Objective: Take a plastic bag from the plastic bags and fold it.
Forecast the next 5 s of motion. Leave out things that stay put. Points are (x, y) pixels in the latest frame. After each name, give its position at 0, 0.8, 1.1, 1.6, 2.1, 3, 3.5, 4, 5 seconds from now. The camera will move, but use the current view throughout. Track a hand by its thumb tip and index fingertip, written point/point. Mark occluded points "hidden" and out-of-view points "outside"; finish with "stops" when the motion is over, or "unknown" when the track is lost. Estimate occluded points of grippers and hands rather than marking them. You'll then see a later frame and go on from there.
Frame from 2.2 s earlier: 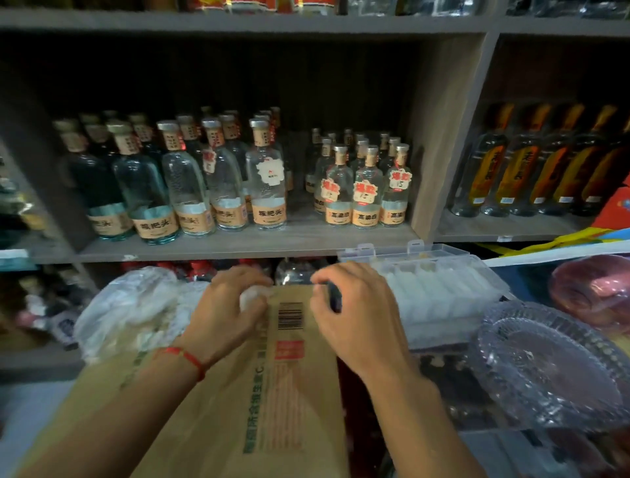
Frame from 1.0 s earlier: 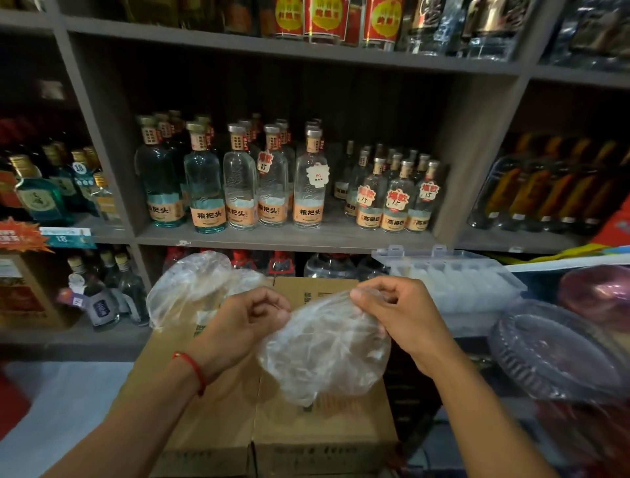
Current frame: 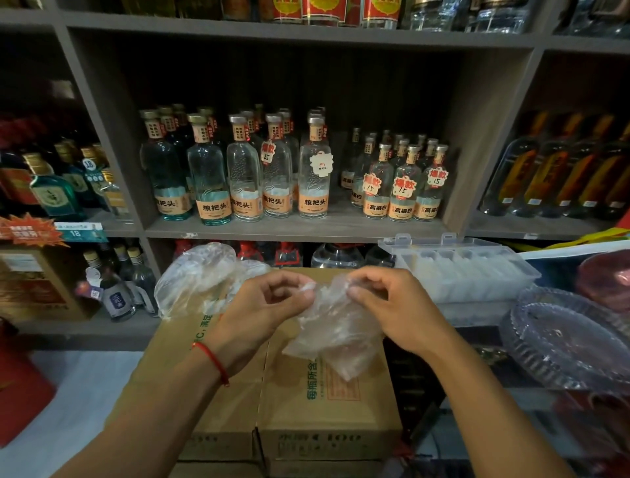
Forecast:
thin clear plastic bag: (335, 327) (318, 319) (325, 327) (307, 327) (282, 310) (281, 315) (285, 320) (282, 331) (286, 340)
left hand: (313, 298)/(313, 289) (280, 286)/(270, 293) (294, 317)/(281, 302) (292, 275)/(286, 270) (253, 266)/(247, 271) (238, 272)/(252, 282) (240, 283)/(241, 298) (267, 378)/(258, 341) (233, 306)/(236, 319)
right hand: (348, 288)/(337, 282) (364, 272)/(359, 268) (361, 272)/(356, 265) (345, 286)/(348, 276) (362, 302)/(358, 285) (390, 292)/(383, 288) (402, 278)/(392, 278) (311, 367)/(315, 325) (365, 316)/(353, 305)

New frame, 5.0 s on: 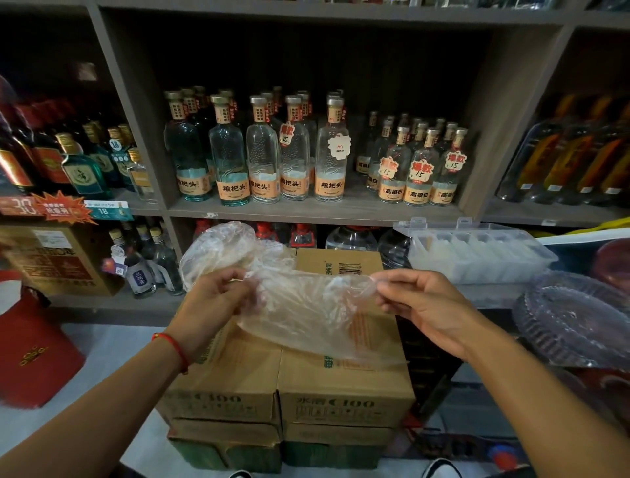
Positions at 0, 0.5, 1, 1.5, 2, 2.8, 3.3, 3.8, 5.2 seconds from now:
thin clear plastic bag: (307, 310) (311, 320) (302, 287) (308, 279) (310, 285) (324, 299) (328, 291) (338, 289) (339, 321)
left hand: (257, 278)/(259, 290) (251, 271)/(255, 281) (222, 244)/(231, 254) (251, 222)/(256, 232) (247, 220)/(248, 232) (279, 283)/(269, 263) (278, 279)/(283, 262) (279, 269)/(281, 269) (286, 246)/(297, 273)
right hand: (383, 289)/(371, 280) (390, 280)/(380, 278) (400, 271)/(391, 279) (400, 240)/(397, 232) (341, 249)/(337, 258) (369, 283)/(372, 254) (373, 284)/(371, 267) (378, 260)/(377, 252) (375, 250)/(375, 273)

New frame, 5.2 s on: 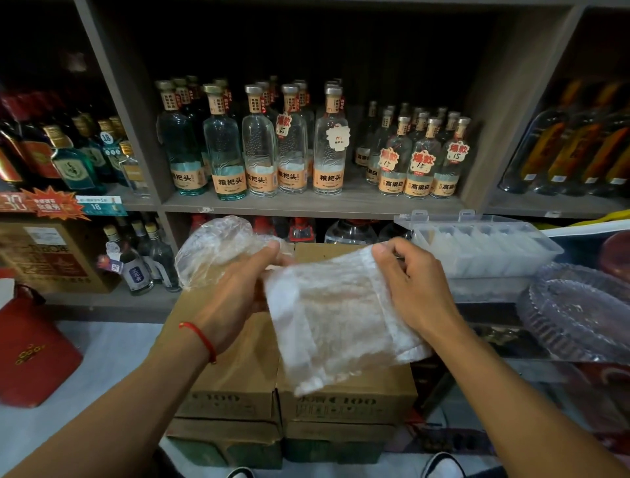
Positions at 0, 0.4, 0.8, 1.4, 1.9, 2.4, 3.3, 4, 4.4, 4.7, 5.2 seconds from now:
thin clear plastic bag: (340, 317) (354, 332) (320, 277) (329, 294) (336, 305) (343, 316) (364, 314) (360, 299) (352, 297) (354, 292) (349, 279)
left hand: (284, 241)/(296, 269) (321, 300)/(327, 279) (279, 264)/(275, 252) (289, 273)/(292, 264) (311, 282)/(312, 285) (327, 287)/(324, 285) (328, 286)/(329, 282) (345, 302)/(346, 287) (332, 295)/(331, 301) (330, 295)/(330, 302) (327, 284)/(330, 266)
right hand: (376, 244)/(376, 268) (365, 257)/(362, 280) (358, 281)/(370, 250) (369, 274)/(366, 265) (338, 288)/(337, 262) (329, 291)/(329, 284) (366, 267)/(358, 263) (349, 272)/(352, 260) (341, 295)/(343, 282) (342, 292)/(345, 280) (365, 278)/(353, 265)

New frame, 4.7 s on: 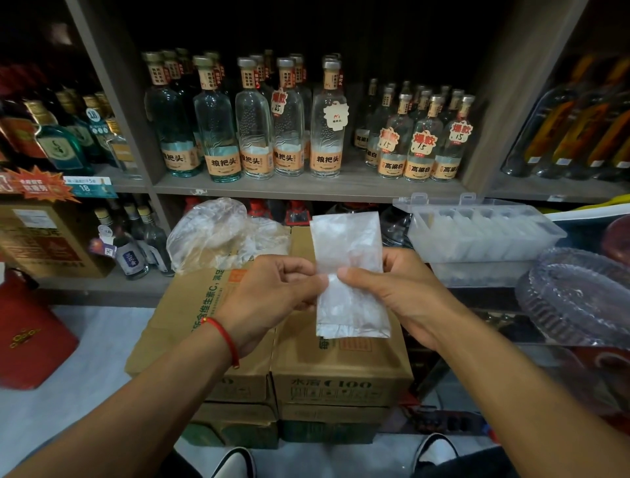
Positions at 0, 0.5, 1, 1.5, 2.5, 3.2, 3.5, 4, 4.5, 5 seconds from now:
thin clear plastic bag: (349, 275) (345, 261) (348, 277) (356, 266) (351, 248) (356, 248) (348, 244) (355, 247) (364, 248) (361, 247)
left hand: (325, 278)/(325, 285) (322, 267)/(325, 248) (319, 260)/(326, 239) (338, 288)/(339, 276) (323, 222)/(329, 248) (332, 220)/(334, 248) (315, 214)/(317, 244) (325, 217)/(326, 247) (336, 230)/(345, 247) (337, 233)/(345, 248)
right hand: (338, 274)/(341, 263) (361, 260)/(349, 247) (340, 278)/(341, 243) (347, 268)/(357, 231) (346, 224)/(350, 237) (364, 217)/(359, 234) (403, 200)/(373, 230) (371, 207)/(358, 227) (356, 226)/(356, 228) (384, 218)/(364, 219)

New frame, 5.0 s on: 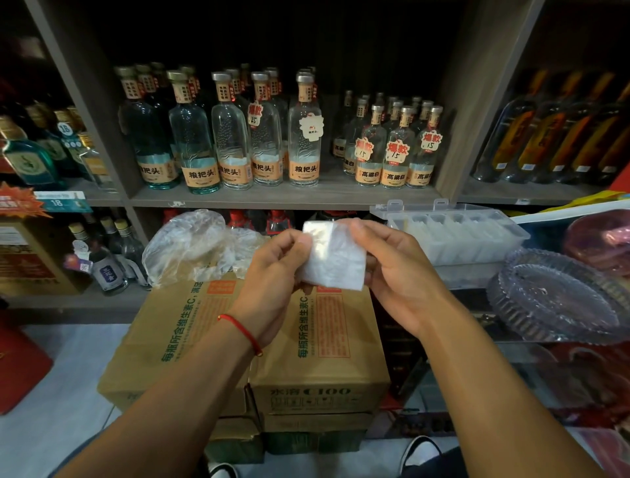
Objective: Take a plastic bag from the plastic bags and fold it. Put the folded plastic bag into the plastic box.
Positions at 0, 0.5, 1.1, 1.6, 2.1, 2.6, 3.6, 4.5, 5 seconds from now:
thin clear plastic bag: (333, 255) (338, 273) (334, 261) (352, 256) (342, 252) (364, 250) (419, 231) (422, 213) (423, 211)
left hand: (310, 242)/(317, 256) (329, 255)/(337, 269) (361, 284)/(364, 282) (352, 281)/(362, 294) (318, 233)/(325, 262) (341, 229)/(352, 250) (390, 225)/(385, 239) (404, 214)/(412, 194) (405, 213)/(410, 204)
right hand: (353, 227)/(335, 228) (345, 252)/(336, 233) (342, 244)/(343, 222) (340, 240)/(341, 244) (338, 221)/(339, 240) (369, 224)/(358, 238) (440, 236)/(438, 237) (420, 217)/(423, 205) (435, 226)/(436, 221)

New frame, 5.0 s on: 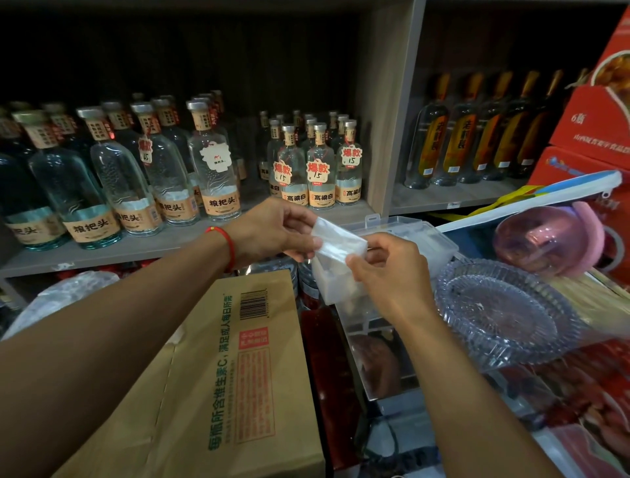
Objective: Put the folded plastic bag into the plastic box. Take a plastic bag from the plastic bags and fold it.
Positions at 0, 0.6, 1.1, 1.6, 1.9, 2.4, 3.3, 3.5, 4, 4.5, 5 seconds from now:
thin clear plastic bag: (338, 241) (330, 248) (328, 252) (331, 257) (330, 262) (332, 259) (334, 269) stops
crumpled clear plastic bag: (149, 316) (149, 316) (149, 316) (149, 316) (149, 316) (149, 316) (149, 316) (149, 316) (149, 316) (157, 337) (214, 330)
left hand: (318, 246)/(324, 235) (307, 242)/(323, 221) (318, 246)/(336, 239) (330, 243)/(333, 243) (326, 245)/(332, 247) (327, 244)/(338, 238) (324, 253)/(332, 267) (320, 248)/(327, 259) (138, 336)/(148, 316) (155, 355)/(147, 322) (161, 326)/(162, 332)
right hand: (353, 256)/(354, 251) (348, 256)/(346, 264) (328, 257)/(337, 252) (340, 261)/(344, 260) (344, 266)/(340, 267) (345, 259)/(348, 258) (349, 276)/(331, 264) (346, 289)/(329, 268) (201, 298)/(193, 286) (146, 331)/(146, 323) (233, 269)/(245, 299)

